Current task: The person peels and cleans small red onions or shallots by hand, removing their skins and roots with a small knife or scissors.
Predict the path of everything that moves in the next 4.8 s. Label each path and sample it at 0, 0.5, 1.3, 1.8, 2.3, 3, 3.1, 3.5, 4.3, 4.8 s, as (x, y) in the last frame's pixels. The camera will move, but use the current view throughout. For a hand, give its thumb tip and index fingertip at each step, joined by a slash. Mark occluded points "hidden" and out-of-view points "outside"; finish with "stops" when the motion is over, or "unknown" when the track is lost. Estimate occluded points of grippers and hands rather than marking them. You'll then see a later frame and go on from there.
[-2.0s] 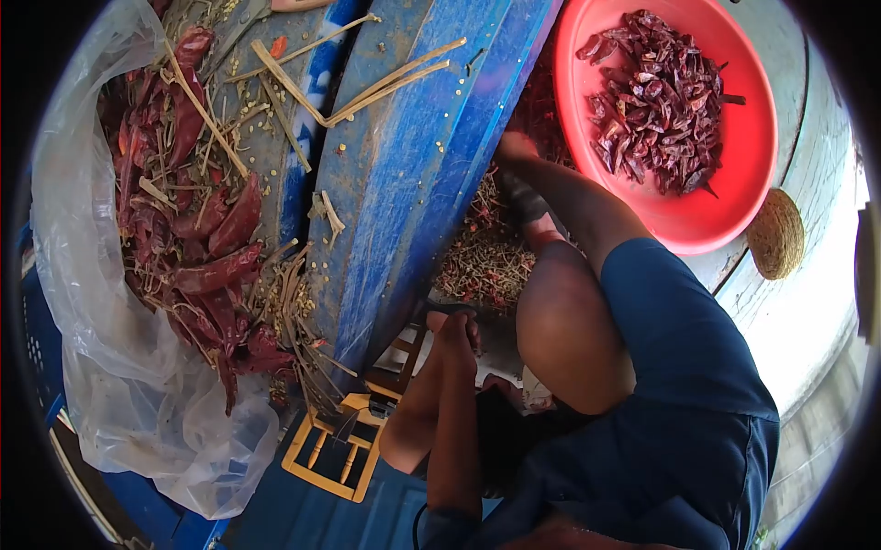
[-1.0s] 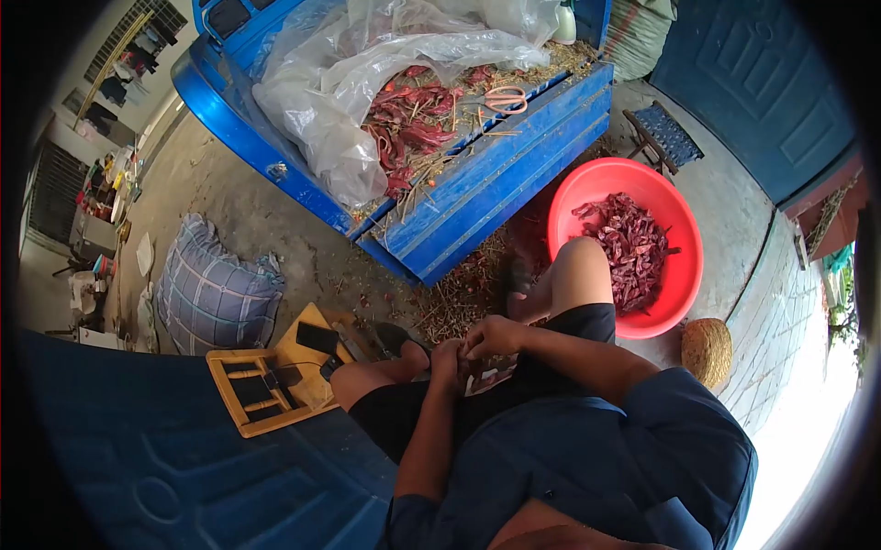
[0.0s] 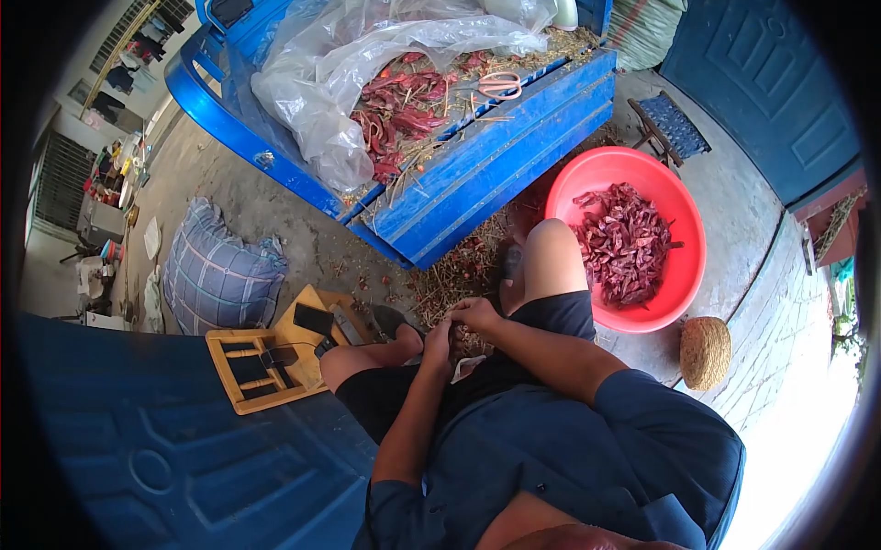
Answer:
dried red chili pepper: (454, 334) (460, 342) (453, 315) (450, 306) (447, 319) (450, 312) (451, 312) (422, 310) (436, 307) (433, 311)
left hand: (446, 321)/(456, 328) (457, 330)/(464, 330) (455, 317)/(457, 318) (447, 313)/(454, 311) (448, 320)/(452, 317) (447, 315)/(452, 314) (449, 317)/(455, 317) (423, 314)/(428, 313) (437, 315)/(440, 311) (435, 316)/(439, 314)
right hand: (448, 313)/(449, 315) (452, 321)/(461, 327) (449, 300)/(459, 298) (455, 287)/(454, 296) (447, 308)/(453, 307) (455, 297)/(460, 299) (454, 300)/(459, 299) (465, 285)/(458, 280) (432, 271)/(432, 263) (493, 89)/(490, 80)

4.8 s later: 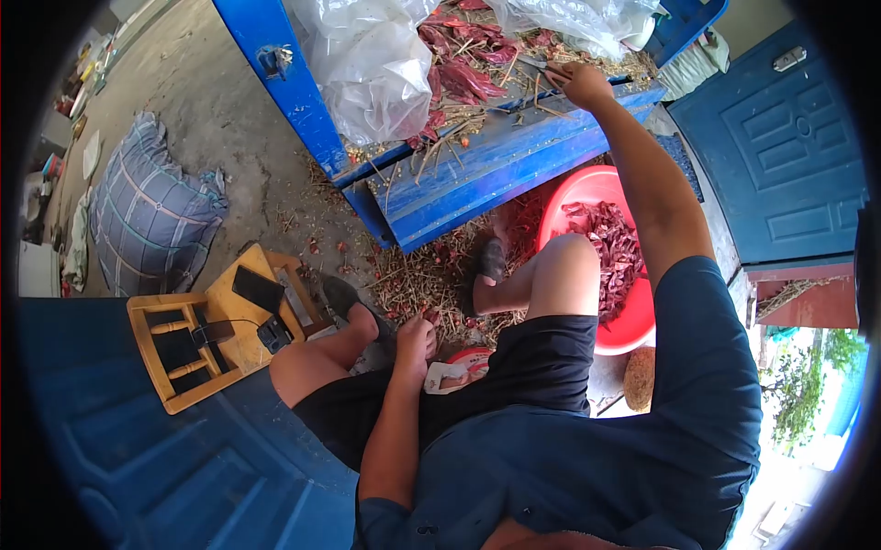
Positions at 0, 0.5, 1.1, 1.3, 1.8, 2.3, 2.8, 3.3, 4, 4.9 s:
pink-handled scissors: (551, 71) (600, 124) (477, 319) (475, 321) (474, 319) (475, 319) (472, 315) (501, 245) (580, 96) (580, 96)
left hand: (430, 323)/(435, 322) (443, 327)/(449, 322) (433, 326)/(439, 323) (434, 326)/(440, 323) (434, 323)/(440, 321) (434, 321)/(440, 320) (434, 323)/(440, 321) (437, 324)/(439, 321) (439, 320)/(443, 321) (459, 327)/(466, 328)
right hand: (565, 80)/(560, 69) (591, 131)/(597, 144) (479, 339)/(486, 311) (477, 341)/(481, 313) (481, 338)/(482, 312) (480, 334)/(484, 320) (473, 328)/(480, 313) (506, 263)/(509, 255) (490, 232)/(491, 213) (565, 143)/(572, 126)

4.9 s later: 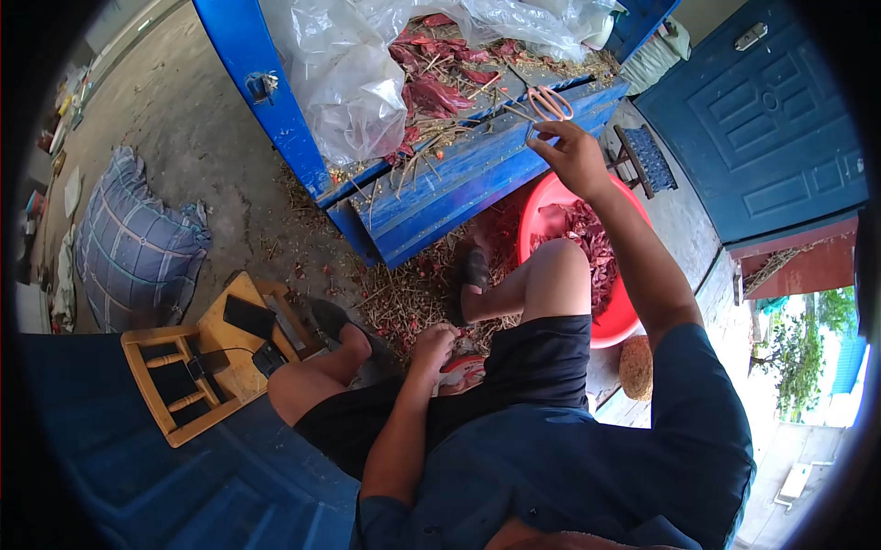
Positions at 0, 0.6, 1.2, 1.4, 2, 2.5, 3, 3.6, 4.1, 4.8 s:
dried red chili pepper: hidden (459, 80) (452, 383) (426, 376) (431, 355) (432, 359) (434, 338) (430, 323) (426, 335) hidden
left hand: (451, 334)/(457, 334) (439, 334)/(445, 332) (442, 344)/(449, 348) (420, 343)/(424, 343) (420, 343)/(432, 343) (428, 346)/(434, 346) (426, 329)/(435, 332) (423, 321)/(433, 324) (418, 333)/(429, 338) (436, 339)/(443, 341)
right hand: (534, 146)/(540, 129) (453, 81)/(456, 67) (443, 385)/(434, 380) (437, 388)/(427, 378) (432, 347)/(436, 342) (433, 336)/(428, 337) (442, 315)/(439, 318) (436, 303)/(437, 310) (461, 272)/(458, 277) (543, 253)/(549, 238)

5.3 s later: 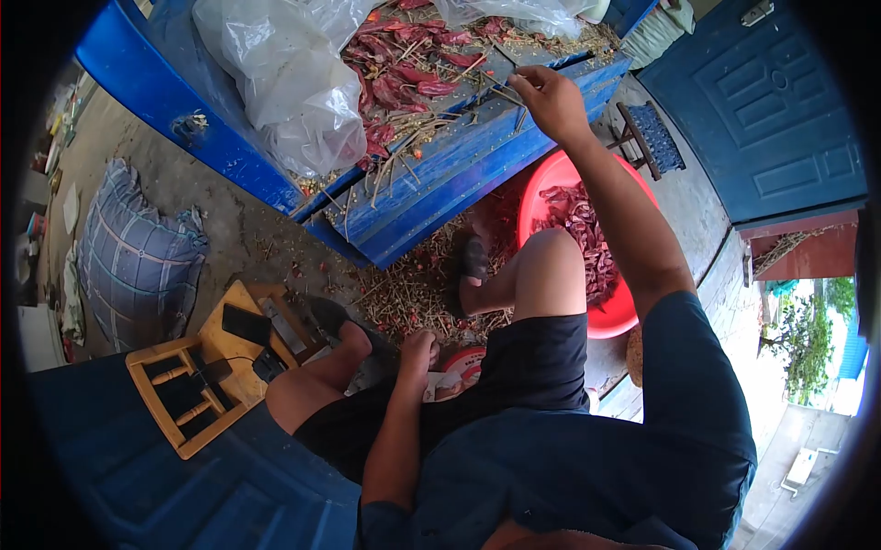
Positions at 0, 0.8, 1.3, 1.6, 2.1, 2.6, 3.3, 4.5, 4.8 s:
dried red chili pepper: (463, 59) (470, 56) (445, 388) (414, 387) (414, 375) (429, 370) (426, 362) (438, 347) (420, 343)
left hand: (432, 337)/(441, 340) (425, 335)/(435, 337) (427, 348)/(433, 352) (401, 350)/(407, 348) (403, 351)/(423, 348) (419, 358)/(429, 364) (422, 352)/(422, 358) (435, 353)/(440, 352) (418, 349)/(420, 348)
right hand: (514, 79)/(524, 76) (493, 42)/(492, 41) (439, 385)/(432, 381) (419, 400)/(411, 392) (421, 382)/(415, 371) (425, 353)/(423, 355) (423, 346)/(423, 342) (441, 299)/(443, 294) (436, 326)/(436, 307)

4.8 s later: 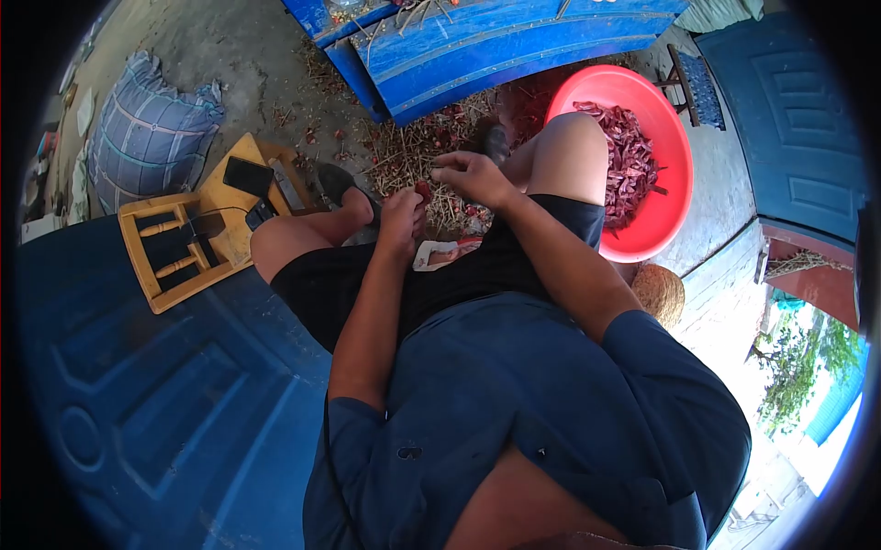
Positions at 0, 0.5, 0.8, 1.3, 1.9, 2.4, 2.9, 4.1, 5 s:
dried red chili pepper: (423, 191) (607, 105) hidden hidden hidden hidden hidden hidden hidden
dried red chili pepper: hidden outside outside outside (432, 232) (411, 226) (424, 220) (419, 205) (434, 167)
left hand: (420, 196)/(422, 196) (437, 203)/(437, 207) (449, 190)/(448, 195) (419, 188)/(419, 192) (430, 194)/(435, 196) (399, 195)/(410, 194) (420, 205)/(429, 209) (413, 192)/(415, 197) (428, 172)/(430, 177)
right hand: (444, 171)/(447, 156) (628, 102)/(626, 98) (599, 37)/(602, 28) outside (440, 219)/(429, 209) (410, 234)/(406, 220) (425, 201)/(427, 205) (429, 181)/(429, 188) (445, 153)/(442, 159)

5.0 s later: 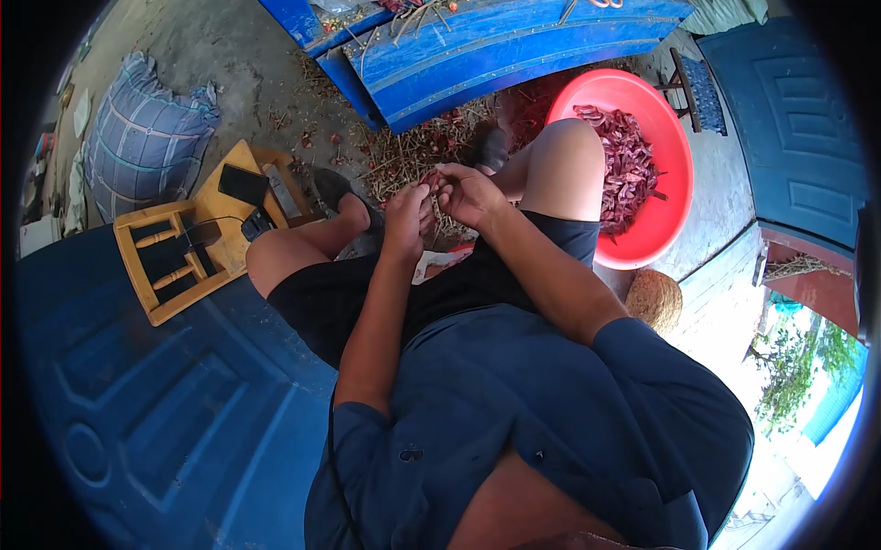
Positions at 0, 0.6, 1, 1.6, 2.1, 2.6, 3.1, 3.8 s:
pink-handled scissors: (606, 3) (606, 3) (606, 3) (606, 3) (606, 3) outside (481, 176) (467, 225)
dried red chili pepper: (431, 181) (422, 185) (422, 195) (435, 202) (416, 188) (412, 196) (416, 198) (404, 202)
left hand: (424, 188)/(427, 192) (416, 193)/(421, 197) (418, 201)/(423, 202) (432, 203)/(435, 204) (410, 193)/(420, 190) (407, 201)/(406, 204) (411, 207)/(413, 210) (399, 208)/(398, 211)
right hand: (442, 166)/(439, 173) (433, 166)/(439, 178) (426, 179)/(428, 193) (447, 197)/(454, 192) (452, 104)/(456, 97) outside (493, 190)/(480, 185) (454, 243)/(468, 228)

